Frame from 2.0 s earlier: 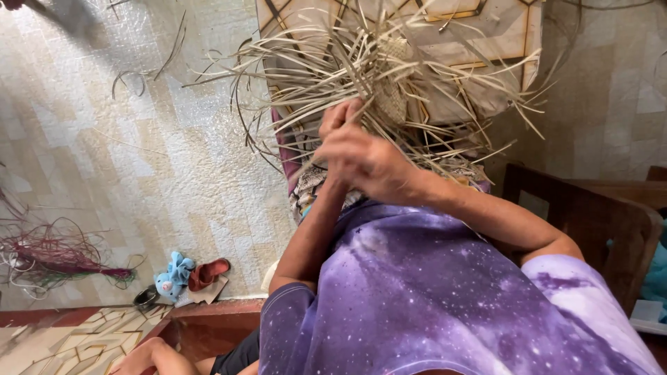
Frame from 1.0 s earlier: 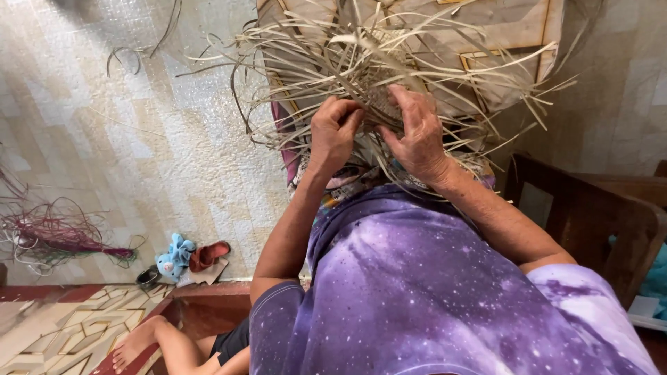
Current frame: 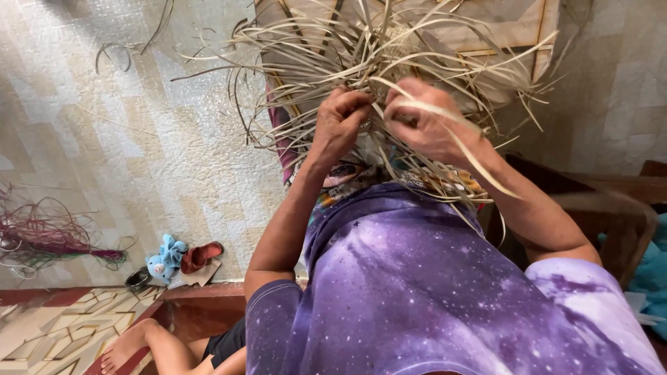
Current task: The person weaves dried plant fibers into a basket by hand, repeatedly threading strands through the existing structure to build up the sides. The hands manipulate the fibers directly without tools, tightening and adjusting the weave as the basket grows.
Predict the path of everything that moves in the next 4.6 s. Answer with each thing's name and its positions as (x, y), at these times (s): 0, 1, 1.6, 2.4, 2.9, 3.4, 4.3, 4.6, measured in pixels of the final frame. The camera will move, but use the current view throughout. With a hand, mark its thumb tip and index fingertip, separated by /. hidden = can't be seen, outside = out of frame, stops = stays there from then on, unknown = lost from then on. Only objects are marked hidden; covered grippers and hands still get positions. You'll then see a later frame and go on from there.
partly woven straw basket with loose fiber ends: (379, 81) (385, 84) (388, 79) (396, 83) (402, 81) (398, 82) (393, 78) (391, 78)
left hand: (370, 108)/(374, 102) (383, 110)/(381, 113) (381, 105)/(382, 108) (388, 103)/(381, 114) (394, 100)/(385, 109) (316, 26)/(320, 43) (376, 100)/(376, 99) (381, 100)/(371, 100)
right hand: (386, 122)/(388, 120) (395, 113)/(379, 99) (383, 103)/(376, 92) (565, 22)/(599, 19) (403, 161)/(412, 127) (397, 132)/(408, 140) (387, 128)/(396, 141) (388, 124)/(390, 116)

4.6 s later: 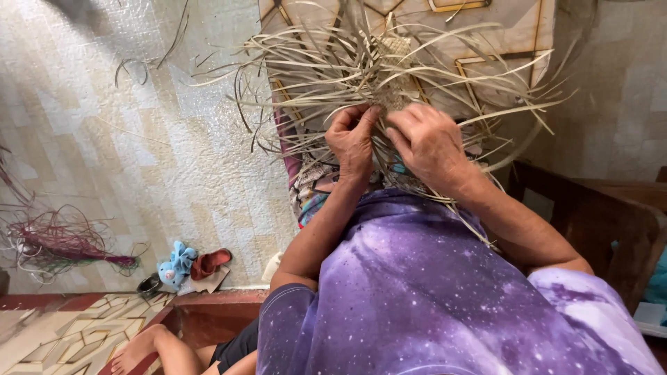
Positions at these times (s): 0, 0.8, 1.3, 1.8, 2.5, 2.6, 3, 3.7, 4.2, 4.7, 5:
partly woven straw basket with loose fiber ends: (388, 85) (384, 85) (385, 83) (383, 86) (378, 88) (382, 88) (387, 90) (385, 90) (385, 91) (379, 90) (373, 89)
left hand: (379, 106)/(370, 106) (371, 100)/(371, 107) (389, 154)/(389, 152) (364, 111)/(361, 110) (365, 108)/(370, 114) (366, 110)/(369, 111) (376, 111)/(377, 112) (377, 113)/(377, 114) (377, 110)/(374, 110) (377, 111)/(370, 108) (370, 108)/(357, 114)
right hand: (385, 129)/(387, 122) (356, 134)/(352, 128) (380, 121)/(390, 117) (378, 123)/(386, 132) (369, 122)/(368, 120) (376, 125)/(372, 124) (393, 126)/(392, 128) (391, 121)/(376, 111) (465, 95)/(400, 107) (378, 119)/(377, 99) (374, 110)/(365, 93)

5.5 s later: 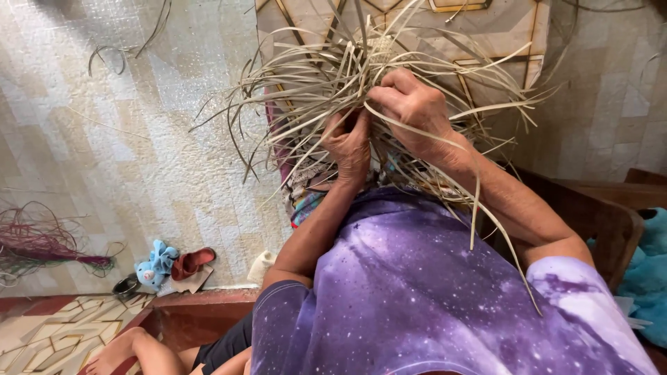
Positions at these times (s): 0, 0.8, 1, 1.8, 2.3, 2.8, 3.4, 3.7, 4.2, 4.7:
partly woven straw basket with loose fiber ends: (375, 85) (374, 83) (374, 83) (383, 83) (383, 85) (380, 86) (381, 85) (384, 86) (389, 86) (386, 96)
left hand: (369, 105)/(363, 104) (372, 114)/(364, 111) (364, 107)/(360, 101) (365, 93)/(363, 117) (368, 110)/(363, 110) (364, 109)/(367, 104) (362, 107)/(365, 107) (367, 108)/(373, 106) (377, 107)/(373, 109) (372, 120)/(366, 128)
right hand: (380, 95)/(369, 97) (369, 100)/(370, 105) (368, 107)/(375, 105) (384, 137)/(373, 133) (371, 151)/(351, 140) (372, 104)/(365, 95) (388, 106)/(383, 99) (380, 112)/(377, 108) (389, 135)/(381, 135) (395, 124)/(407, 104)

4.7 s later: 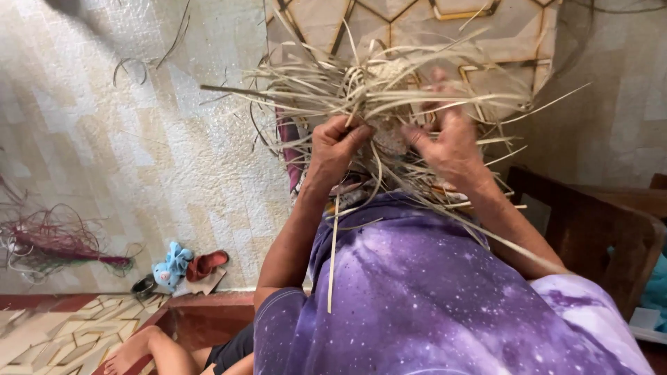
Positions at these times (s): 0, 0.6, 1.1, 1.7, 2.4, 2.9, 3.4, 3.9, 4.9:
partly woven straw basket with loose fiber ends: (386, 104) (375, 110) (375, 129) (368, 120) (387, 89) (391, 82) (388, 85) (378, 90) (374, 90)
left hand: (373, 128)/(367, 135) (353, 139)/(324, 126) (363, 117)/(366, 72) (278, 100)/(267, 94) (250, 206)/(254, 230) unknown
right hand: (395, 131)/(407, 111) (378, 134)/(398, 81) (368, 146)/(379, 109) (376, 140)/(388, 91) (397, 111)/(409, 69) (443, 92)/(440, 80) (428, 97)/(423, 85) (395, 127)/(419, 84) (396, 112)/(407, 80)

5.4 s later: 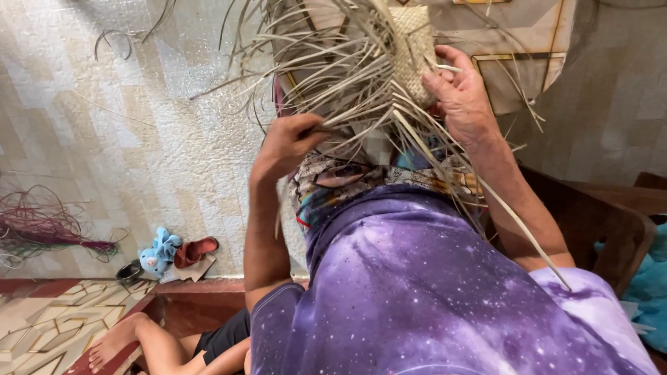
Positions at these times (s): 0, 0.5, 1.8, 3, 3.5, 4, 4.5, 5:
partly woven straw basket with loose fiber ends: (411, 57) (401, 71) (399, 85) (397, 88) stops
left hand: (327, 136)/(329, 135) (272, 144)/(281, 133) (383, 121)/(383, 114) (381, 118)/(380, 119) (376, 117)/(377, 119) (377, 116)/(375, 122) (381, 112)/(380, 104) (386, 113)/(384, 107)
right hand: (424, 76)/(432, 49) (409, 101)/(426, 68) (409, 115)/(407, 125) (399, 118)/(380, 103) (495, 39)/(495, 14) unknown

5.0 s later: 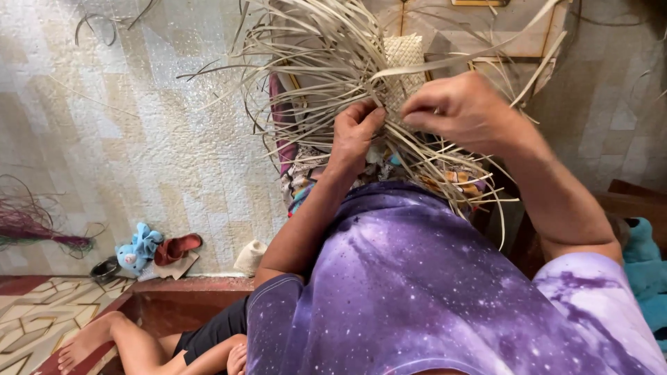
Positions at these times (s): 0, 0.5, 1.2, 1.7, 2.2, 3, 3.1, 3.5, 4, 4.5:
partly woven straw basket with loose fiber ends: (398, 83) (393, 80) (396, 81) (396, 79) (394, 89) (384, 89) stops
left hand: (388, 108)/(386, 102) (382, 103)/(378, 100) (377, 92)/(366, 119) (396, 148)/(393, 150) (375, 113)/(368, 113) (362, 122)/(366, 121) (363, 124)/(366, 125) (373, 118)/(373, 119) (375, 123)/(382, 119) (372, 118)/(377, 116)
right hand: (412, 111)/(405, 110) (386, 105)/(378, 94) (403, 113)/(398, 111) (394, 111)/(398, 109) (391, 122)/(392, 122) (365, 117)/(366, 108) (365, 113)/(361, 105) (376, 110)/(374, 107) (373, 107)/(370, 108) (368, 100)/(368, 101)

